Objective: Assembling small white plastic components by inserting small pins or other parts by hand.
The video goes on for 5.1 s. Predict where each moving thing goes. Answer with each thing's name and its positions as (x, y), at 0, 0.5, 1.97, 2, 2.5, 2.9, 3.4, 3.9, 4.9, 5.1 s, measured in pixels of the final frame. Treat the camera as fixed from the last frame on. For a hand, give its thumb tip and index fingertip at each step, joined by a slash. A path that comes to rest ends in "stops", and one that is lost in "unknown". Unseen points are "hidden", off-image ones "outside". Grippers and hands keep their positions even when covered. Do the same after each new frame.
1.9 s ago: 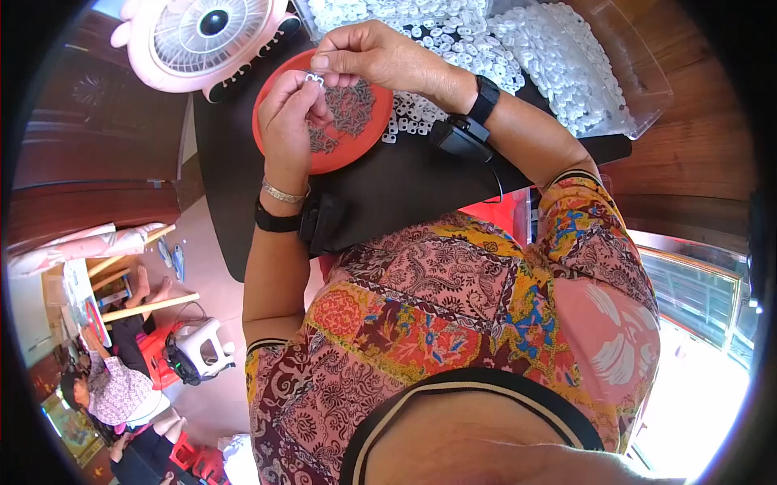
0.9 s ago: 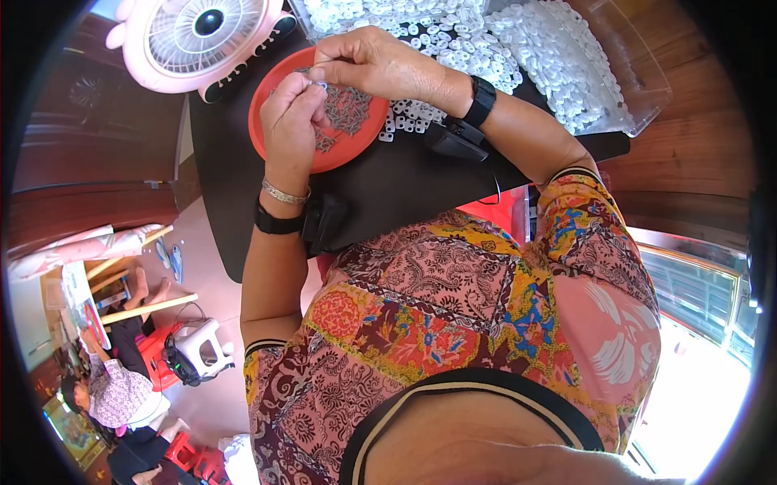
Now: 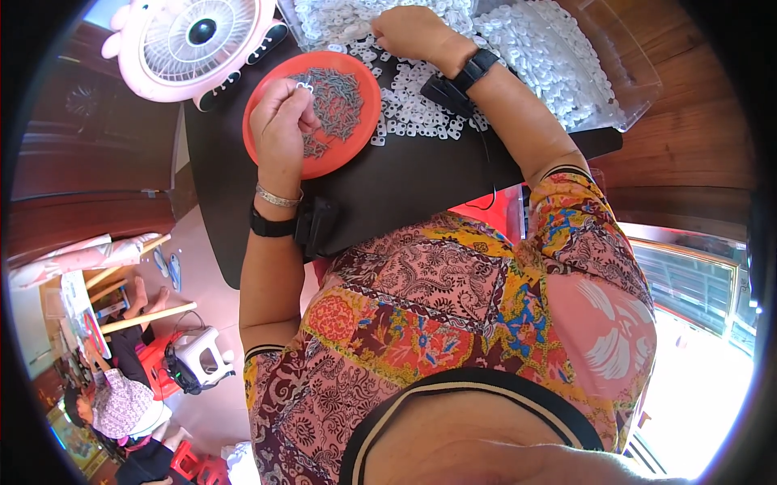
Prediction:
small white plastic teardrop piece: hidden (335, 50) (305, 73) (305, 73) (299, 78) (302, 80) (303, 86) (308, 88) hidden hidden
left hand: (302, 90)/(309, 103) (306, 91)/(320, 97) (297, 90)/(307, 99) (298, 89)/(307, 100) (295, 90)/(306, 96) (296, 91)/(312, 93) (284, 87)/(306, 84) (292, 90)/(310, 90) (282, 88)/(306, 87) (286, 89)/(309, 90)
right hand: (384, 40)/(388, 36) (334, 44)/(322, 45) (308, 72)/(297, 71) (309, 72)/(297, 70) (308, 86)/(293, 80) (311, 92)/(293, 81) (312, 100)/(293, 81) (309, 106)/(295, 82) outside outside

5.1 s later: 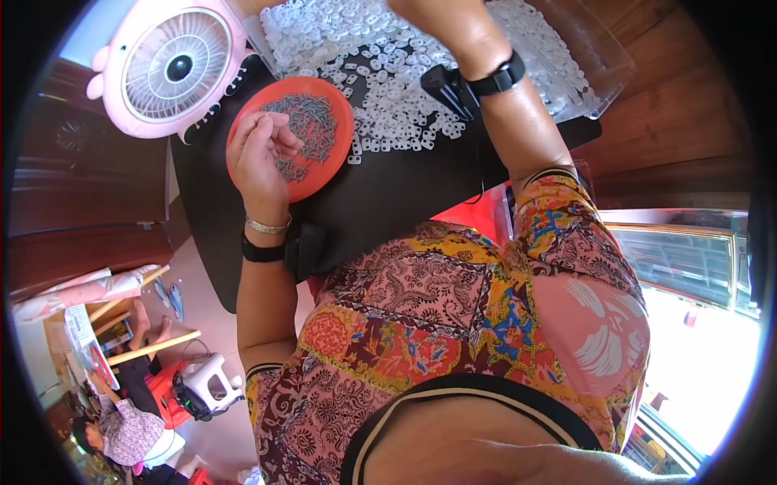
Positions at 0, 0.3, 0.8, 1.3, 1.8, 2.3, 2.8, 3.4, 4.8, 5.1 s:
small white plastic piece with two holes: hidden hidden hidden (303, 89) (282, 113) (277, 113) (272, 113) (278, 111) (283, 113) (288, 116)
left hand: (261, 119)/(283, 118) (263, 119)/(281, 119) (266, 118)/(285, 119) (278, 114)/(296, 115) (282, 116)/(295, 124) (275, 117)/(286, 122) (268, 117)/(281, 121) (276, 116)/(288, 121) (282, 118)/(292, 123) (288, 119)/(296, 126)
right hand: outside (357, 83)/(351, 76) (349, 75)/(349, 68) (309, 93)/(315, 84) (293, 117)/(298, 108) (322, 148)/(317, 138) (304, 122)/(294, 122) (286, 109)/(281, 106) (293, 108)/(281, 104) (295, 110)/(285, 105)

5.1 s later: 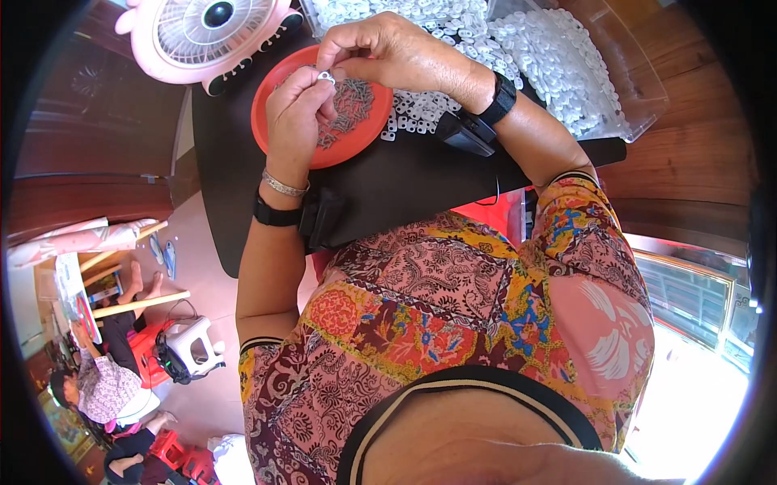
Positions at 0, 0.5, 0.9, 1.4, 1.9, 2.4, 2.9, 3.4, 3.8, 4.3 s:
small white plastic piece with two holes: (325, 78) (334, 79) (323, 76) (324, 78) (317, 74) (311, 71) (299, 70) (312, 72) stops
small white plastic teardrop piece: hidden hidden hidden hidden (349, 43) (327, 63) (320, 66) (321, 52) (326, 53) (321, 73)
small metal pin: (329, 70) hidden hidden hidden hidden (312, 62) (298, 62) (314, 65) stops
left hand: (325, 80)/(332, 89) (332, 80)/(339, 92) (319, 79)/(327, 96) (321, 82)/(329, 95) (313, 78)/(326, 89) (302, 75)/(324, 80) (289, 75)/(313, 79) (303, 75)/(322, 80) (307, 75)/(323, 82) (294, 77)/(315, 87)
right hand: (336, 72)/(326, 65) (342, 74)/(331, 71) (389, 8)/(385, 4) (377, 45)/(377, 38) (354, 40)/(341, 37) (335, 63)/(309, 56) (327, 64)/(320, 61) (328, 50)/(318, 46) (330, 45)/(318, 44) (327, 80)/(318, 76)

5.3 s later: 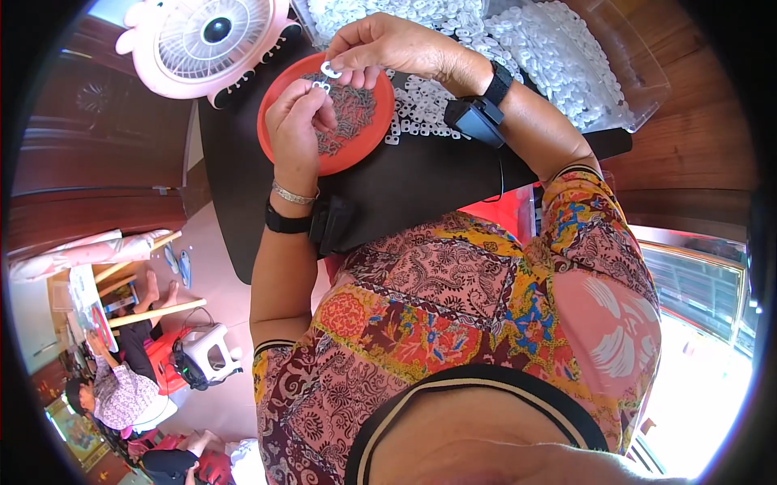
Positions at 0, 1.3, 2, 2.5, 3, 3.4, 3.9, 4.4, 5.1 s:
small white plastic piece with two holes: (322, 86) (315, 85) (324, 84) (321, 83) (317, 88) (313, 84) (310, 84) (315, 70) (365, 88)
small white plastic teardrop piece: (330, 70) (318, 76) (321, 76) (317, 76) (319, 73) (315, 74) (312, 76) (317, 61) (367, 79)
left hand: (317, 89)/(327, 103) (312, 86)/(326, 96) (322, 87)/(333, 97) (317, 88)/(328, 98) (312, 89)/(324, 98) (311, 89)/(325, 95) (311, 88)/(325, 94) (310, 76)/(330, 74) (360, 93)/(372, 92)
right hand: (330, 67)/(331, 72) (324, 82)/(306, 73) (325, 71)/(314, 72) (324, 73)/(313, 73) (326, 72)/(314, 71) (322, 74)/(311, 69) (324, 82)/(308, 76) (328, 68)/(306, 57) (377, 111)/(360, 80)

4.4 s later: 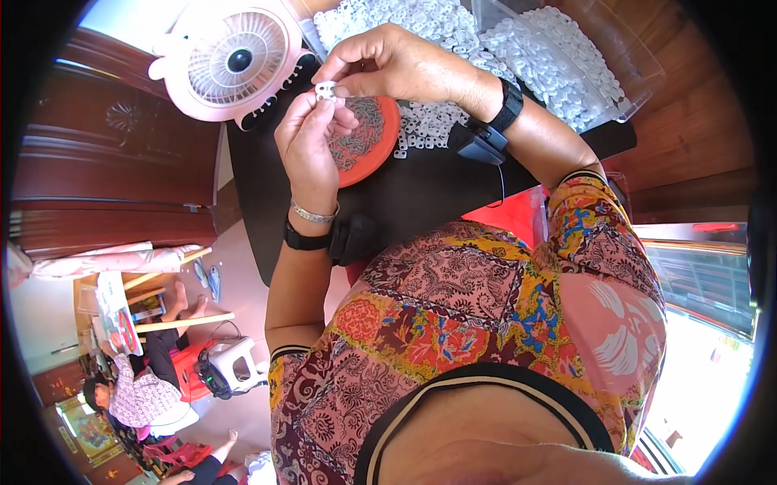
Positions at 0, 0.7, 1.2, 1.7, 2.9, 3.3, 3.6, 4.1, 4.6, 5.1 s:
small white plastic piece with two holes: (325, 95) (371, 108) (393, 128) (392, 144) hidden hidden hidden hidden hidden hidden
small white plastic teardrop piece: (327, 87) (372, 100) (397, 123) (396, 141) hidden hidden hidden hidden hidden hidden
small white plastic piece with two holes: hidden hidden hidden hidden hidden hidden (395, 129) (370, 166) (359, 169) (349, 177)
red plate of metal pins: (340, 130) (340, 130) (340, 130) (340, 130) (340, 130) (340, 130) (340, 130) (340, 130) (340, 130) (359, 136)
left hand: (322, 100)/(340, 97) (368, 113)/(379, 112) (379, 119)/(399, 118) (376, 138)/(391, 146) (335, 164)/(355, 165) (333, 161)/(353, 165) (353, 160)/(372, 162) (364, 163)/(381, 169) (356, 171)/(366, 181) (343, 177)/(354, 183)
right hand: (336, 92)/(317, 84) (383, 128)/(365, 101) (395, 145)/(387, 121) (394, 160)/(389, 134) (429, 91)/(429, 81) (430, 102)/(428, 98) (404, 130)/(398, 130) (386, 165)/(377, 162) (371, 164)/(365, 159) (389, 167)/(395, 159)

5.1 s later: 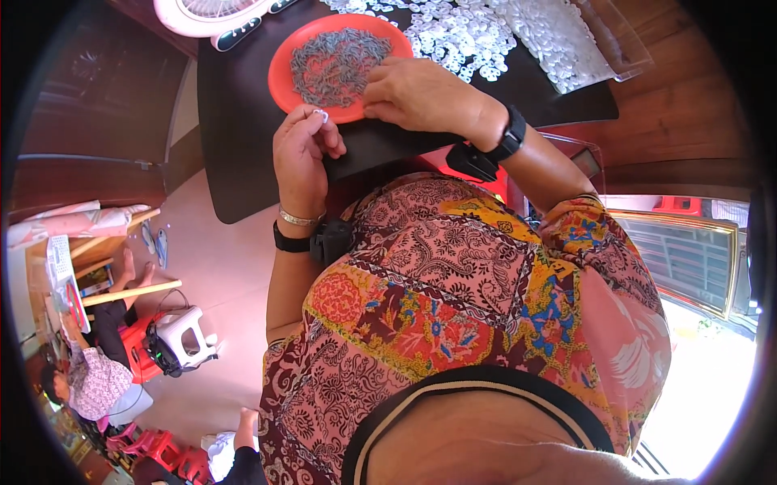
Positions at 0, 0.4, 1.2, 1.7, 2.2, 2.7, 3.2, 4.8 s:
small white plastic piece with two holes: (321, 115) (336, 121) (332, 94) (320, 94) (323, 96) (340, 92) stops
red plate of metal pins: (341, 68) (361, 75) (351, 65) stops
left hand: (314, 114)/(326, 124) (330, 120)/(341, 131) (325, 96)/(338, 108) (315, 94)/(326, 107) (318, 97)/(328, 112) (334, 93)/(345, 106) (335, 96)/(344, 108) (334, 98)/(341, 115)
right hand: (371, 110)/(378, 103) (390, 89)/(392, 83) (364, 76)/(364, 67) (362, 79)/(366, 74) (356, 77)/(349, 68) (351, 69)/(340, 62) (350, 73)/(341, 66) (350, 76)/(344, 70)

